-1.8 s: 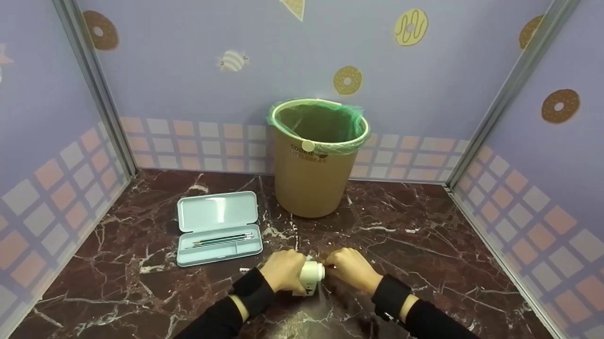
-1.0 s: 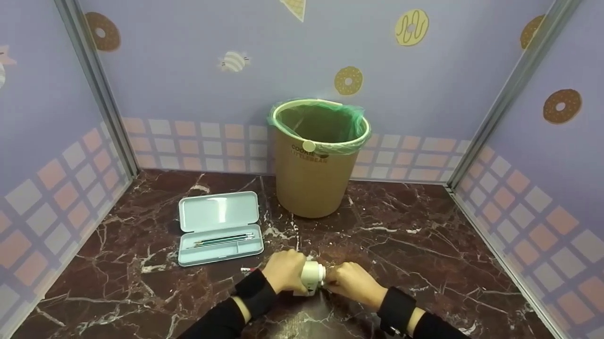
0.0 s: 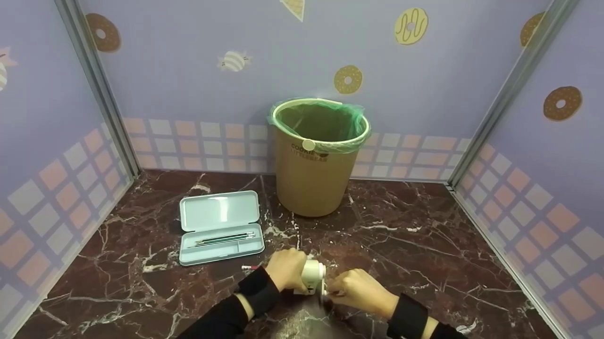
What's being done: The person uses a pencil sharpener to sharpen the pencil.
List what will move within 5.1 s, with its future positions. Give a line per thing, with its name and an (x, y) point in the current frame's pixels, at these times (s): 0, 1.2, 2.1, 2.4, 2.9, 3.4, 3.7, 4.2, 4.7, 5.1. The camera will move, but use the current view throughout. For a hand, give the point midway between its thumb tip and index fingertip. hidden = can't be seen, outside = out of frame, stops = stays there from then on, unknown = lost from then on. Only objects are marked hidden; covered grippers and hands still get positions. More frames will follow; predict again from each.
right hand: (325, 292) (330, 293) (327, 286) (328, 286) (332, 271) (331, 263) (331, 259) (329, 256) (328, 250) (327, 250)

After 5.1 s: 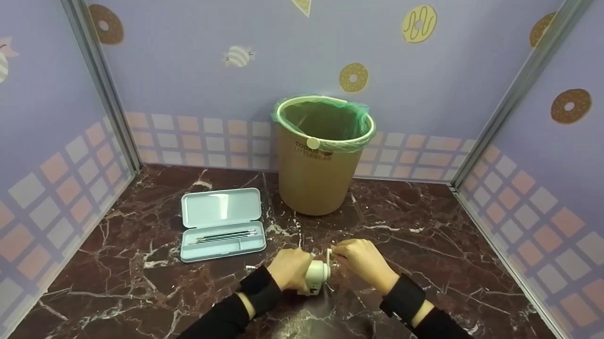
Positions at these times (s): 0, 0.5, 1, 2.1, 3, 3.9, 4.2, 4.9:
right hand: (330, 249) (332, 255) (330, 261) (331, 280) (330, 293) (333, 295) (335, 294) (332, 289)

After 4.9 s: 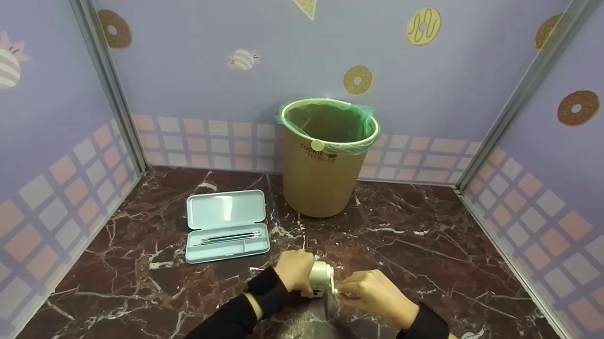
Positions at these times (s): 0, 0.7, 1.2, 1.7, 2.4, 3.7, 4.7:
right hand: (337, 291) (336, 287) (341, 265) (338, 255) (333, 266) (333, 293) (340, 286)

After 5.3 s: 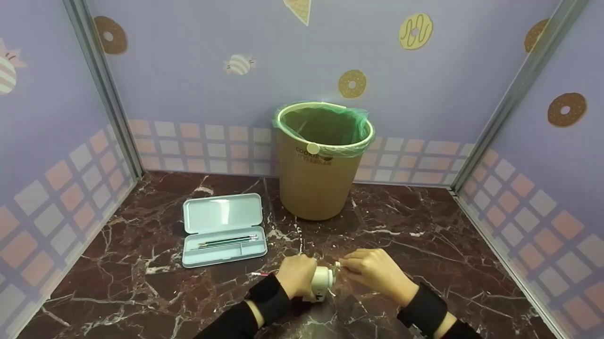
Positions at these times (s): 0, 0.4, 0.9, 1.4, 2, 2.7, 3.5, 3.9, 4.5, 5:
right hand: (337, 264) (334, 255) (332, 262) (338, 277) (334, 291) (336, 299) (339, 286) (339, 278) (338, 272) (337, 264)

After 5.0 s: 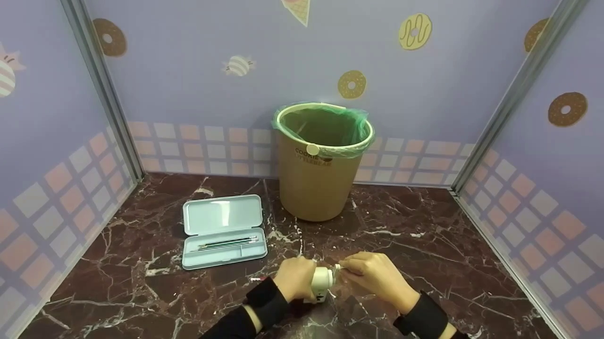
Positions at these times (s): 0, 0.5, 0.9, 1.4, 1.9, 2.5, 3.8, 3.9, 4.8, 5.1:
right hand: (337, 265) (335, 256) (333, 256) (334, 269) (336, 285) (338, 299) (341, 283) (341, 281) (338, 263) (338, 260)

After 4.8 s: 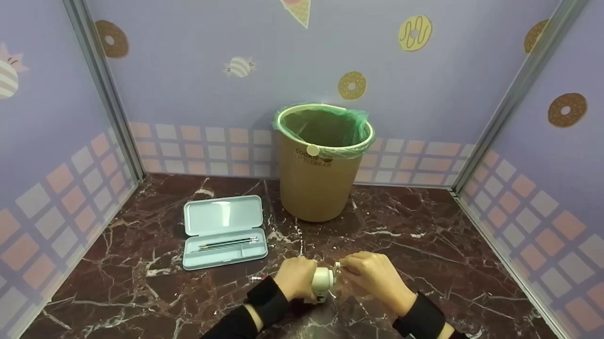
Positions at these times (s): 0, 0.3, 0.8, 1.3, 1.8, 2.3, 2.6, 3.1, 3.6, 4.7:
right hand: (338, 263) (338, 260) (335, 256) (334, 274) (337, 290) (337, 301) (340, 294) (338, 267) (335, 256) (337, 280)

